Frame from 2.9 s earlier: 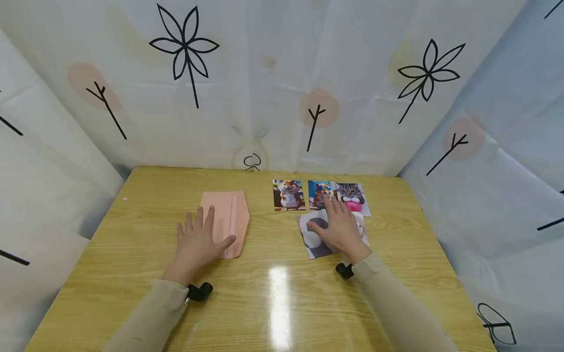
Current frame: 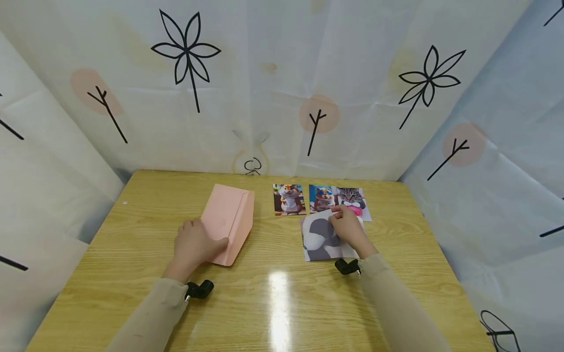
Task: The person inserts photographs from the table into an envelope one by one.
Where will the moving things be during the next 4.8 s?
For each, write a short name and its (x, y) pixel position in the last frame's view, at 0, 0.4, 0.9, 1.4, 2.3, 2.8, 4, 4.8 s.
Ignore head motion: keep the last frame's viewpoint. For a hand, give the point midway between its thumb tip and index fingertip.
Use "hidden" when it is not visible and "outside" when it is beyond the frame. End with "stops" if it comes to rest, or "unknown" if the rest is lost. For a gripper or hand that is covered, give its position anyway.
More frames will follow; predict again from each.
pink envelope: (227, 224) (234, 219) (239, 221) (243, 223) (245, 222) stops
gray and white photograph: (321, 236) (312, 221) (304, 207) (295, 204) (279, 211) (270, 221) (262, 226) (260, 226)
left hand: (210, 235) (216, 231) (222, 232) (226, 232) (229, 231) (231, 230) stops
right hand: (329, 214) (328, 202) (325, 193) (317, 193) (299, 200) (286, 203) (274, 212) (267, 211)

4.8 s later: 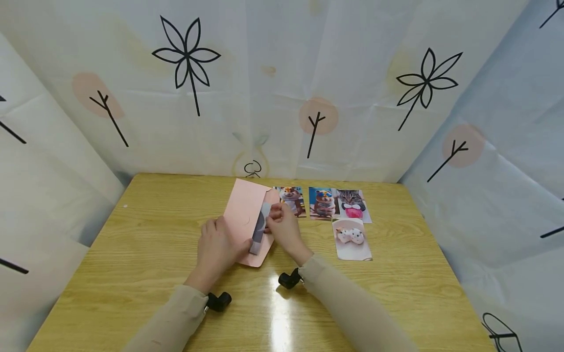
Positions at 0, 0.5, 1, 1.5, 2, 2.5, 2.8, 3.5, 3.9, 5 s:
gray and white photograph: (260, 228) (259, 229) (252, 224) (250, 225) stops
pale pink photograph of a plush toy: (352, 240) (352, 240) (352, 240) (352, 240) (352, 240) (352, 240) (352, 240) (348, 239) (348, 238) (328, 226)
right hand: (267, 213) (264, 215) (284, 211) (313, 212) (330, 216) (344, 221) (352, 221) (356, 232) (356, 230) (348, 212)

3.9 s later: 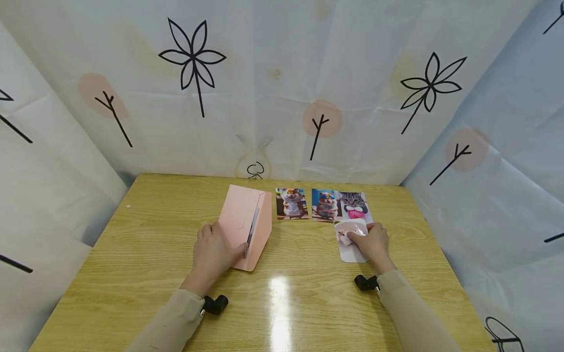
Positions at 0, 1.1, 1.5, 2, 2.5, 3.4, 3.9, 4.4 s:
gray and white photograph: (252, 229) (253, 230) (252, 230) (254, 230) (255, 230) (251, 242) hidden hidden
pale pink photograph of a plush toy: (352, 241) (333, 228) (318, 224) (306, 211) (295, 210) (280, 219) (271, 229) (267, 234)
right hand: (359, 232) (351, 214) (336, 209) (326, 200) (314, 199) (297, 206) (287, 215) (279, 214)

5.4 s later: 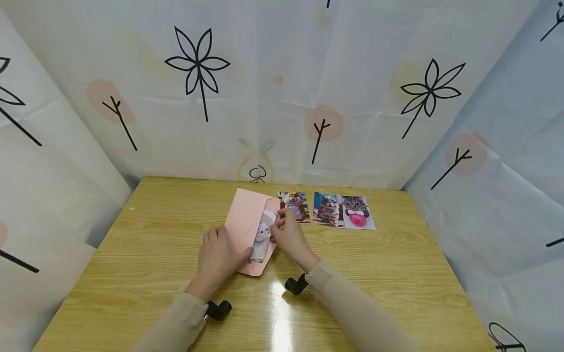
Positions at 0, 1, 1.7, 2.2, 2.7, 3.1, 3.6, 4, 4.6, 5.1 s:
right hand: (273, 219) (264, 222) (282, 215) (315, 214) (341, 210) (358, 208) (363, 213) (362, 216) (363, 218) (366, 223)

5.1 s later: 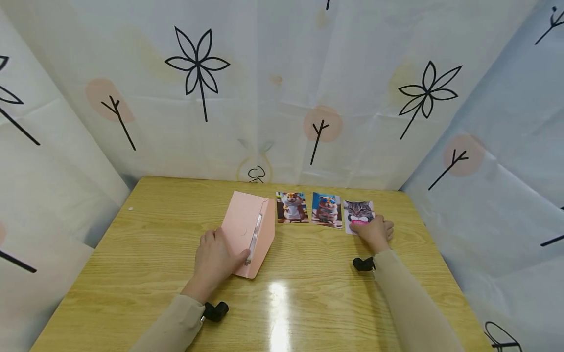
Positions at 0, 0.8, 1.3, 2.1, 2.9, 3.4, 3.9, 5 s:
pale pink photograph of a plush toy: (255, 236) (254, 236) (254, 237) (254, 237) (256, 236) (255, 239) (252, 248) hidden
photograph of a tabby cat with a pink ball: (360, 217) (361, 216) (354, 206) (318, 199) (288, 205) (283, 211) (276, 219) (265, 232)
right hand: (364, 223) (376, 218) (367, 209) (326, 203) (293, 211) (288, 219) (282, 227) (276, 227)

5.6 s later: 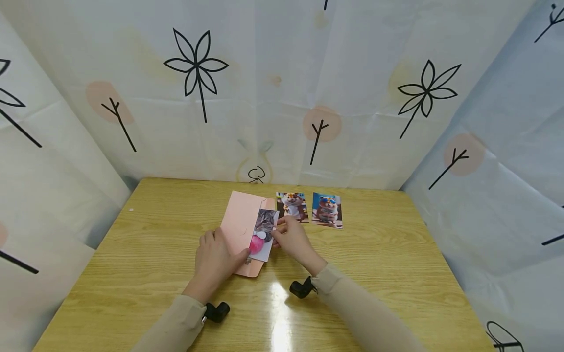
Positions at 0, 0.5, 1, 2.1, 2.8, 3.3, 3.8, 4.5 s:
photograph of a tabby cat with a pink ball: (263, 235) (260, 237) (258, 238) (254, 239) stops
right hand: (271, 230) (267, 231) (263, 231) (265, 227) (300, 213) (317, 208) (330, 209) (333, 215)

